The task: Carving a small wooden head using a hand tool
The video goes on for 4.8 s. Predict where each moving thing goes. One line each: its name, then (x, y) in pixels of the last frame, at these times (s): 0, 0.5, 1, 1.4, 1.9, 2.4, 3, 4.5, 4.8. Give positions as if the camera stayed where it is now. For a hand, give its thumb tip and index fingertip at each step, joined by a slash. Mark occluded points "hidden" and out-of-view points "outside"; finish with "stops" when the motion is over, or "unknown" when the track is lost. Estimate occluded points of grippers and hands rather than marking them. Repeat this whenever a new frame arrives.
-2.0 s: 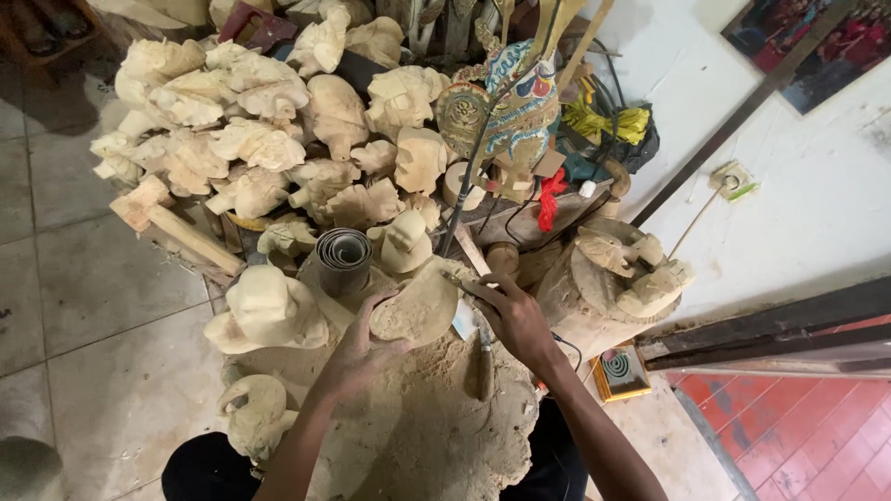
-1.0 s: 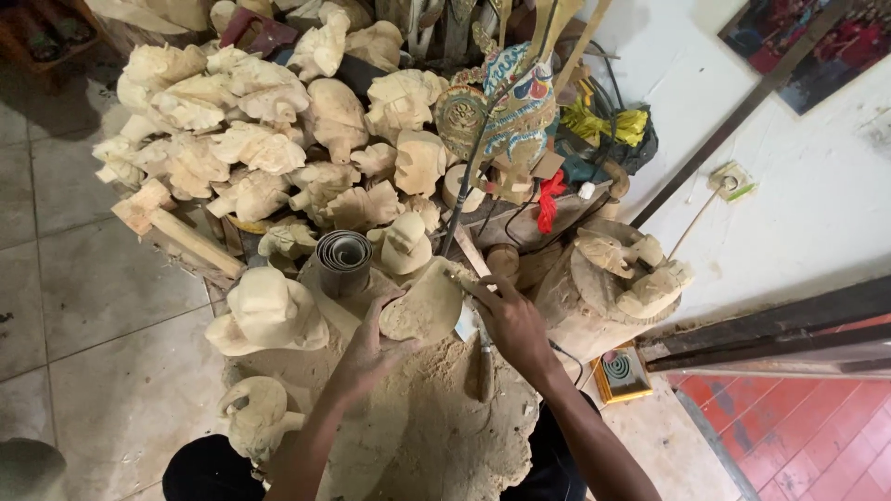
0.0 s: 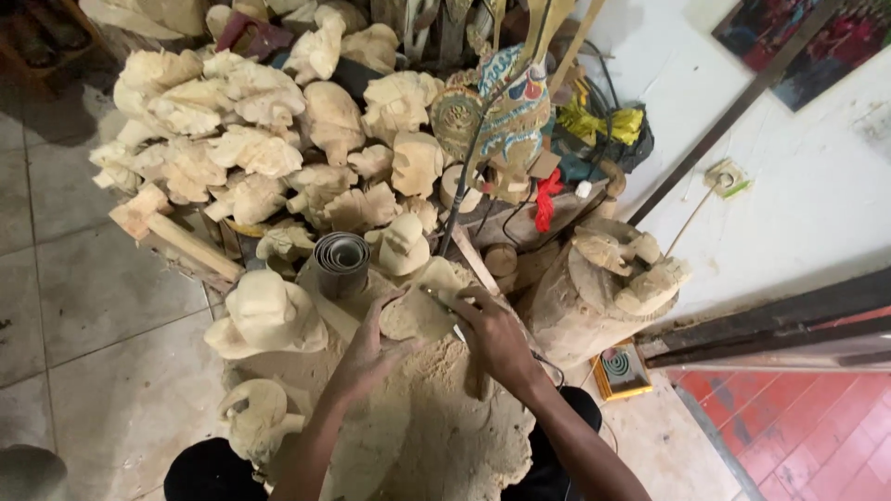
small pale wooden head carving: (420, 302) (423, 299) (422, 298) (424, 294) (422, 294) (419, 296) (420, 290) (405, 292) (406, 289)
corded rotary carving tool: (450, 309) (447, 321) (447, 317) (440, 323) (444, 325) (444, 335) (454, 327) (460, 319) (450, 327)
left hand: (426, 343)/(402, 292) (427, 335)/(401, 291) (422, 335)/(401, 288) (425, 322)/(404, 279) (422, 331)/(404, 287) (415, 331)/(394, 284) (425, 329)/(395, 281) (392, 314)/(378, 275) (389, 321)/(380, 280)
right hand: (455, 323)/(448, 312) (446, 337)/(433, 327) (450, 334)/(442, 317) (437, 338)/(429, 328) (443, 338)/(433, 326) (444, 344)/(438, 334) (457, 341)/(449, 326) (460, 330)/(450, 316) (454, 341)/(445, 317)

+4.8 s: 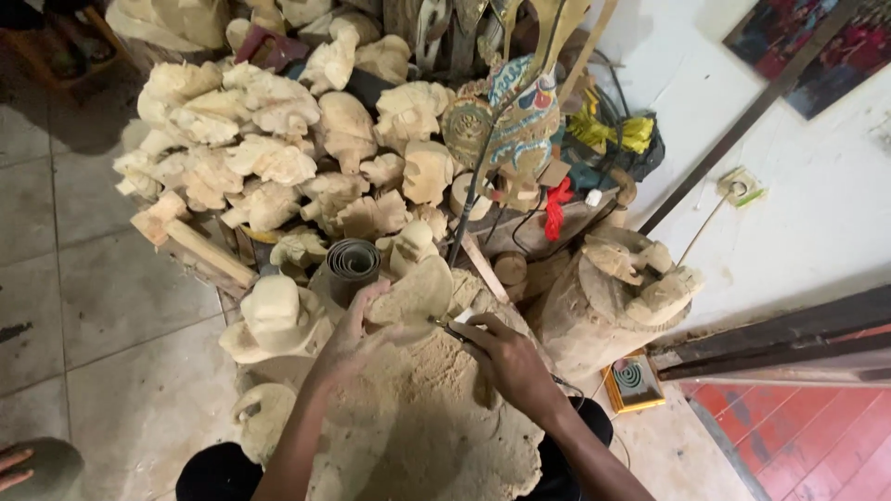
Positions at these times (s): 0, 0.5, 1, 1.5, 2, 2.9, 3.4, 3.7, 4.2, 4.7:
corded rotary carving tool: (458, 333) (454, 338) (458, 330) (469, 311) (458, 326) (441, 336) (446, 335) (457, 329) (449, 334) (437, 338)
left hand: (398, 327)/(390, 286) (409, 334)/(390, 289) (409, 335)/(389, 289) (414, 336)/(397, 291) (416, 338)/(399, 292) (438, 342)/(408, 298) (430, 340)/(408, 292) (419, 344)/(408, 290) (432, 346)/(415, 290) (419, 348)/(412, 291)
right hand: (463, 347)/(454, 323) (455, 351)/(444, 328) (456, 343)/(450, 327) (465, 325)/(460, 311) (457, 334)/(453, 324) (443, 349)/(429, 338) (446, 346)/(440, 332) (456, 342)/(451, 330) (447, 346)/(444, 338) (440, 351)/(432, 338)

